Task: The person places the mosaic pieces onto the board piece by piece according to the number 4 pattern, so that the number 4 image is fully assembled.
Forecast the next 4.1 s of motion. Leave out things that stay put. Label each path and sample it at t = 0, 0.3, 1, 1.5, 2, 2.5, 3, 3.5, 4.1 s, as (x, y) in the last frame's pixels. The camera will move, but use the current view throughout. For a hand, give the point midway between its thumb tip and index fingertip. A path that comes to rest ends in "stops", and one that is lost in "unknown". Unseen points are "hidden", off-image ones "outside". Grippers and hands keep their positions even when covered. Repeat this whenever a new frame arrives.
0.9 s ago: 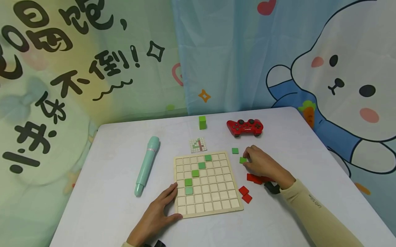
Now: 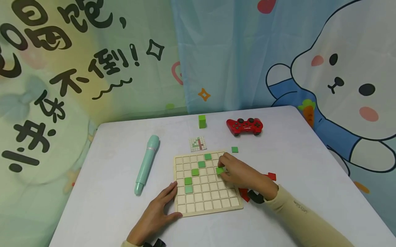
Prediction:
bright green square tile: (220, 171) (204, 176) (199, 185) (197, 186) stops
right hand: (225, 170) (210, 175) (204, 183) (204, 185) (203, 187) (218, 160) (238, 142) (239, 150) (244, 149)

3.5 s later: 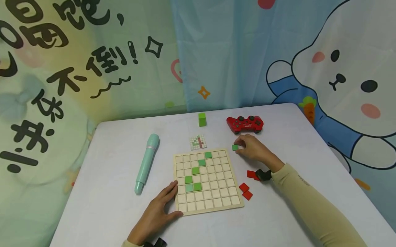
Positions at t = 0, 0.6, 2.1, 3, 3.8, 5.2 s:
medium green square tile: (235, 148) (241, 147) (205, 185) stops
red square tile: (273, 175) (273, 175) (273, 175) (273, 175) (273, 175) (278, 161)
right hand: (239, 148) (245, 147) (212, 183) (225, 162) (279, 171) (280, 162)

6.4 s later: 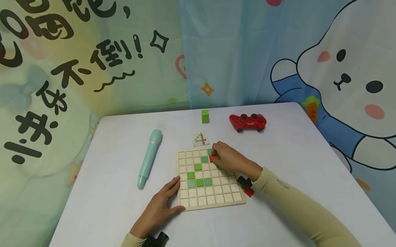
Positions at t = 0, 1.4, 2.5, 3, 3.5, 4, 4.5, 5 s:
red square tile: (246, 184) (246, 184) (248, 187) (248, 188) (259, 181) (243, 166) (222, 159) (215, 165)
right hand: (217, 158) (267, 165) (254, 185) (255, 185) (263, 180) (249, 167) (228, 159) (221, 164)

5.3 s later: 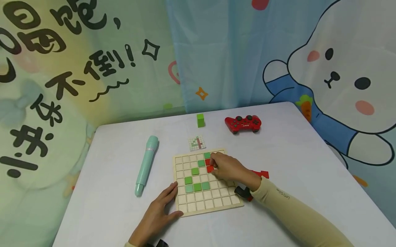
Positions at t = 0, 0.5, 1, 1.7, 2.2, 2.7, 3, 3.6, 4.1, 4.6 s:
red square tile: (249, 196) (249, 196) (249, 196) (249, 196) (249, 195) (254, 191) (257, 189) (234, 174) (213, 173) (211, 176)
right hand: (216, 168) (215, 168) (227, 166) (254, 192) (254, 193) (258, 190) (260, 187) (241, 174) (219, 173) (218, 176)

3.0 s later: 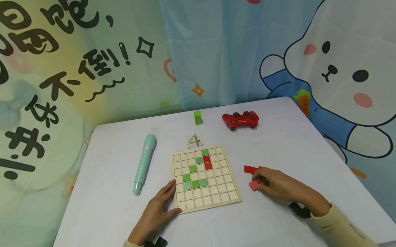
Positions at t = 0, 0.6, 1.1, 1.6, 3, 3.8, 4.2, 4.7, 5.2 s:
red square tile: (254, 185) (231, 171) (210, 170) stops
red square tile: (262, 169) (262, 169) (262, 169) (262, 169) (262, 170) (265, 169) (261, 163) (224, 170) (212, 179)
right hand: (257, 183) (238, 170) (217, 170) (216, 173) (264, 166) (266, 170) (262, 164) (227, 171) (215, 178)

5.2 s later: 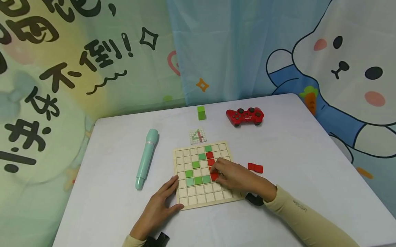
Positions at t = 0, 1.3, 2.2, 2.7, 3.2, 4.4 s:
red square tile: (259, 168) hidden (259, 167) (264, 164) (264, 167) (218, 187)
right hand: (218, 176) (255, 162) (261, 167) (265, 165) (266, 167) (222, 185)

